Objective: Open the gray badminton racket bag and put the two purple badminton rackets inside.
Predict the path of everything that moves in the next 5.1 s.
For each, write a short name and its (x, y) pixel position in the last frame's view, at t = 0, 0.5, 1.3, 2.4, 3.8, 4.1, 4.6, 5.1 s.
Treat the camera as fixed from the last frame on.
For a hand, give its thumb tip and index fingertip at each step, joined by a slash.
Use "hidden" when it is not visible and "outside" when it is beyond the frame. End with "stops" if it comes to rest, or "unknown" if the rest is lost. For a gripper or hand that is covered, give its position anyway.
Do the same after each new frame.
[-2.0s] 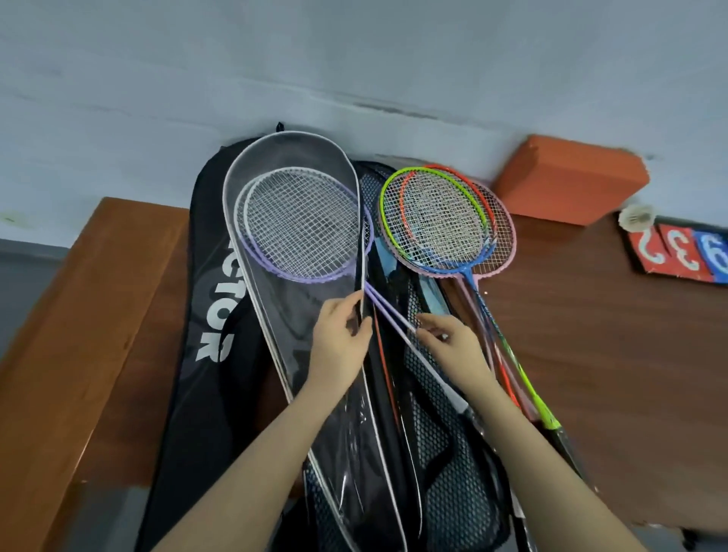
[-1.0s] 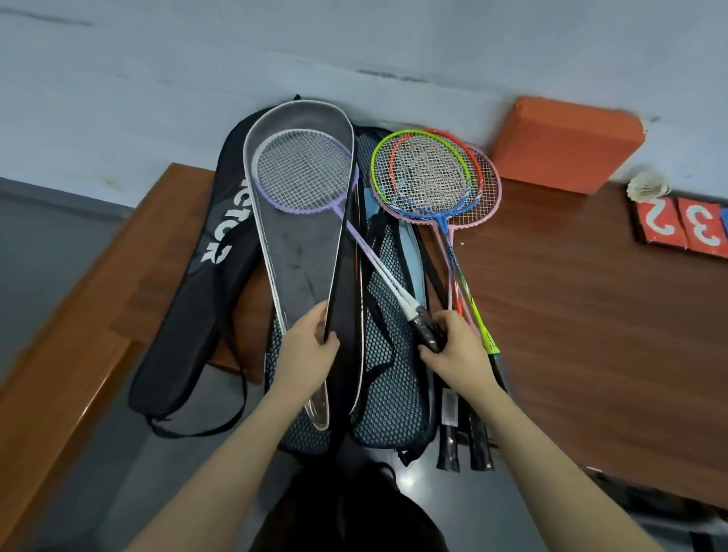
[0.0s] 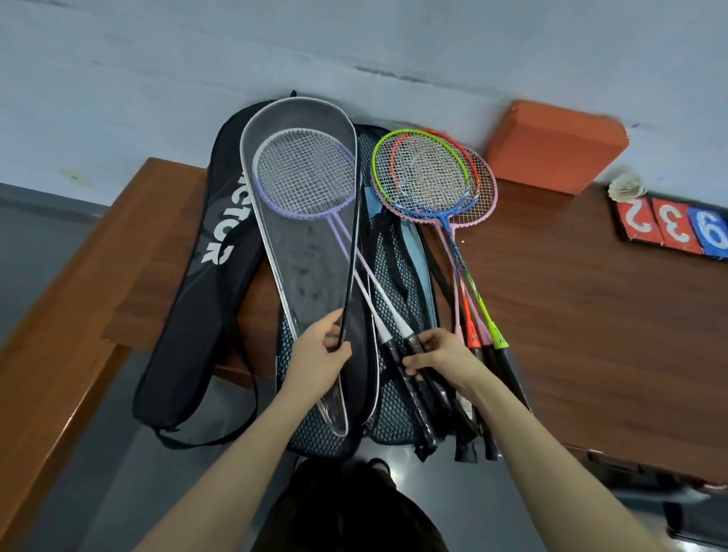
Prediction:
gray racket bag with clear front: (309, 259) (309, 264) (304, 261) (328, 251) (351, 251) (340, 249) (324, 238) (299, 285)
pair of purple badminton rackets: (350, 248) (345, 253) (323, 232) (335, 229) (351, 235) (341, 232) (333, 226) (305, 276)
left hand: (347, 342)/(344, 306) (342, 349)/(340, 312) (348, 343)/(339, 301) (376, 317)/(369, 284) (375, 323)/(367, 293) (323, 268)/(310, 245) (302, 232)/(277, 201) (271, 294)/(255, 269)
right hand: (403, 369)/(413, 351) (391, 374)/(404, 362) (354, 329)/(353, 327) (425, 395)/(422, 352) (426, 341)/(433, 317) (392, 268)/(402, 254) (385, 237)/(387, 219) (350, 275)/(357, 259)

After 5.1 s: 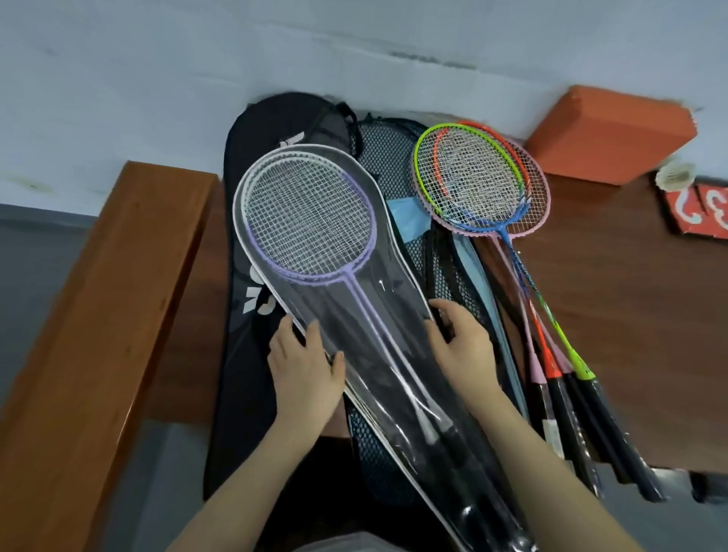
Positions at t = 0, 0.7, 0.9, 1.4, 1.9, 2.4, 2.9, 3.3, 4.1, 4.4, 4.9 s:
gray racket bag with clear front: (370, 336) (360, 313) (366, 311) (363, 324) (370, 316) (376, 329) (375, 334) (393, 280) (384, 264) (387, 263) (405, 274)
pair of purple badminton rackets: (375, 324) (370, 317) (375, 322) (382, 344) (384, 340) (388, 340) (391, 347) (407, 295) (393, 265) (394, 256) (406, 263)
left hand: (339, 349)/(313, 319) (360, 205)/(365, 183) (369, 181)/(379, 158) (368, 182)/(374, 180) (370, 178)/(376, 166) (372, 179)/(370, 173) (418, 270)/(417, 275) (429, 199)/(432, 202) (435, 260)/(445, 263) (436, 242)/(445, 243) (481, 312)/(497, 295)
right hand: (429, 321)/(431, 299) (399, 232)/(399, 228) (398, 232)/(398, 225) (402, 251)/(407, 243) (392, 193)/(382, 182) (434, 269)/(427, 261) (444, 294)/(436, 285) (473, 272)/(468, 261) (470, 291)/(462, 282) (482, 303)/(475, 293) (523, 355)/(516, 349)

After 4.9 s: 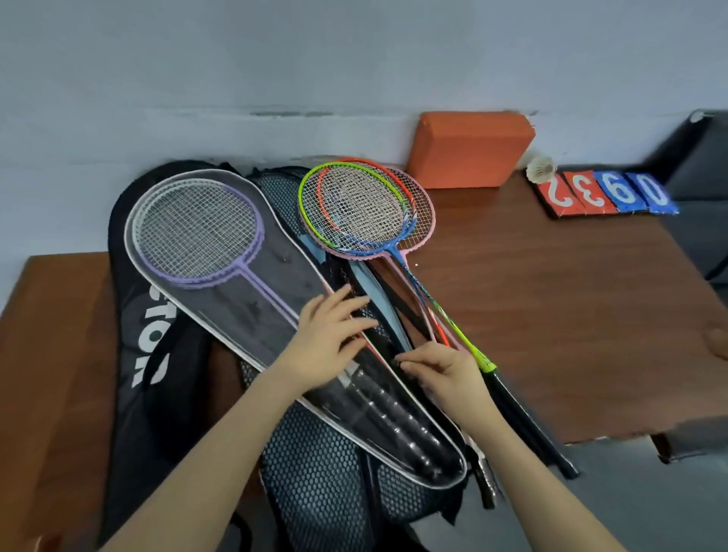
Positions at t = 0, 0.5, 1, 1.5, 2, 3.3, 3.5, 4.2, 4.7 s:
gray racket bag with clear front: (279, 313) (284, 327) (294, 337) (308, 338) (297, 326) (264, 390) (225, 379) (131, 366) (138, 373)
pair of purple badminton rackets: (276, 302) (275, 310) (287, 326) (305, 330) (297, 324) (238, 343) (204, 328) (128, 333) (134, 340)
left hand: (363, 333)/(377, 313) (351, 341)/(357, 328) (418, 403)/(415, 395) (434, 392)/(422, 385) (407, 379)/(396, 359) (229, 414)/(215, 385) (180, 404)/(165, 373) (92, 402)/(67, 362) (102, 420)/(85, 394)
right hand: (407, 365)/(397, 361) (441, 403)/(431, 399) (454, 426)/(446, 421) (491, 439)/(484, 432) (471, 424)/(469, 407) (311, 383)/(306, 348) (271, 382)/(273, 344) (163, 380)/(173, 346) (170, 399)/(187, 364)

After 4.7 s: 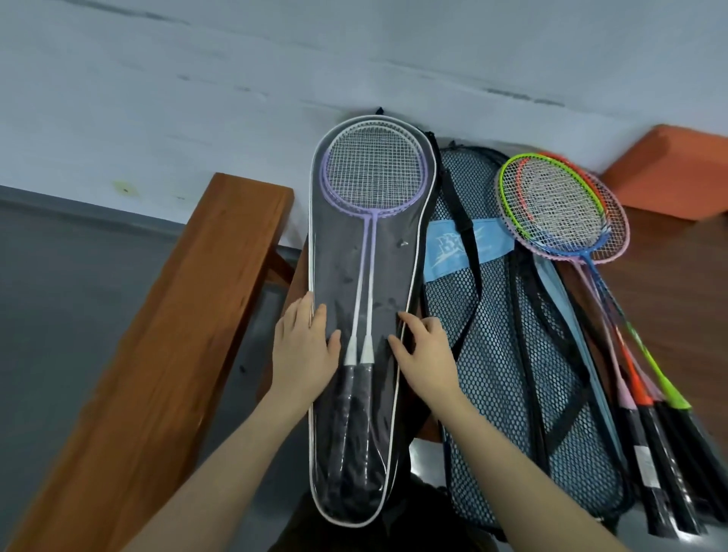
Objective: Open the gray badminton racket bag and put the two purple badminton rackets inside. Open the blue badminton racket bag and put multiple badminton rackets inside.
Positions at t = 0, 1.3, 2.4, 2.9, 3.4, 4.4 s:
blue mesh racket bag: (483, 330) (479, 335) (514, 350) (501, 357) (527, 310) (504, 317)
left hand: (334, 332)/(320, 306) (482, 352)/(458, 325) (523, 256)/(524, 251) (530, 300)/(522, 300) (566, 240)/(565, 221) (563, 222)/(567, 221)
right hand: (391, 333)/(401, 307) (553, 318)/(548, 290) (579, 278)/(563, 268) (520, 251)/(533, 235) (583, 194)/(603, 149) (554, 265)/(553, 258)

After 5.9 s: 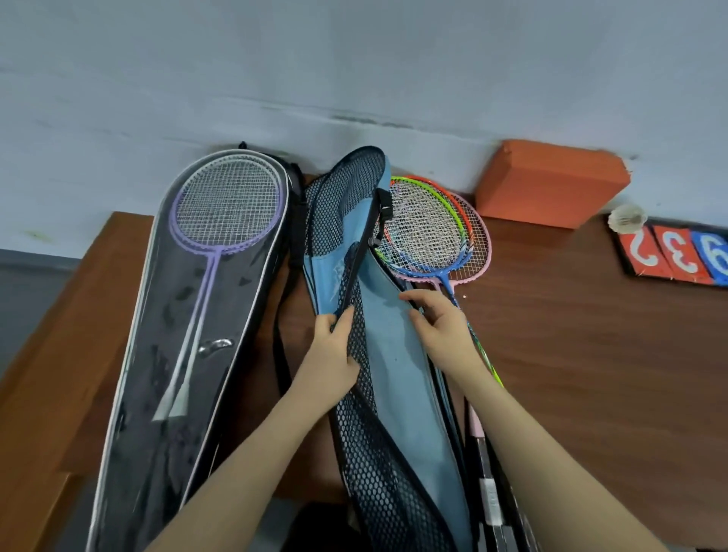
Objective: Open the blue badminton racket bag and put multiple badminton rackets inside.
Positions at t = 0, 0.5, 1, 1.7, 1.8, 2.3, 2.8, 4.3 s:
blue mesh racket bag: (381, 359) (385, 352) (391, 349) (385, 341) (384, 340) (382, 343) (392, 344) (395, 372)
pair of green and orange badminton rackets: (469, 328) (469, 328) (481, 312) (477, 306) (476, 303) (485, 298) (570, 316) (540, 453)
left hand: (349, 350)/(351, 300) (352, 315)/(343, 272) (366, 307)/(352, 265) (361, 309)/(343, 271) (362, 310)/(344, 271) (353, 310)/(336, 271) (388, 304)/(376, 264) (409, 318)/(413, 261)
right hand: (413, 310)/(398, 295) (425, 308)/(418, 291) (465, 318)/(461, 309) (458, 319)/(463, 300) (454, 311)/(459, 289) (457, 305)/(460, 274) (526, 308)/(545, 268) (485, 430)/(476, 388)

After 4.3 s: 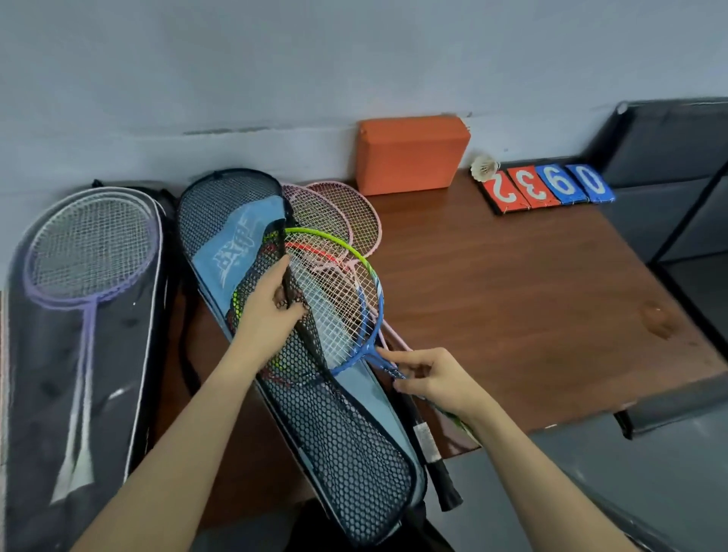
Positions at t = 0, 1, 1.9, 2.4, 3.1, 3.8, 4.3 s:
blue mesh racket bag: (301, 359) (294, 363) (252, 333) (279, 334) (254, 350) (256, 365) (257, 377)
pair of green and orange badminton rackets: (398, 376) (368, 372) (320, 323) (331, 332) (298, 330) (305, 361) (297, 365)
left hand: (301, 305)/(289, 250) (298, 319)/(298, 296) (266, 327)/(269, 303) (302, 339)/(311, 310) (259, 369)/(253, 342) (304, 485)/(283, 447) (286, 507)/(265, 473)
right hand: (396, 381)/(378, 347) (363, 372)/(353, 336) (309, 321)/(314, 291) (318, 328)/(305, 315) (289, 323)/(291, 306) (372, 427)/(356, 435) (319, 495)/(344, 440)

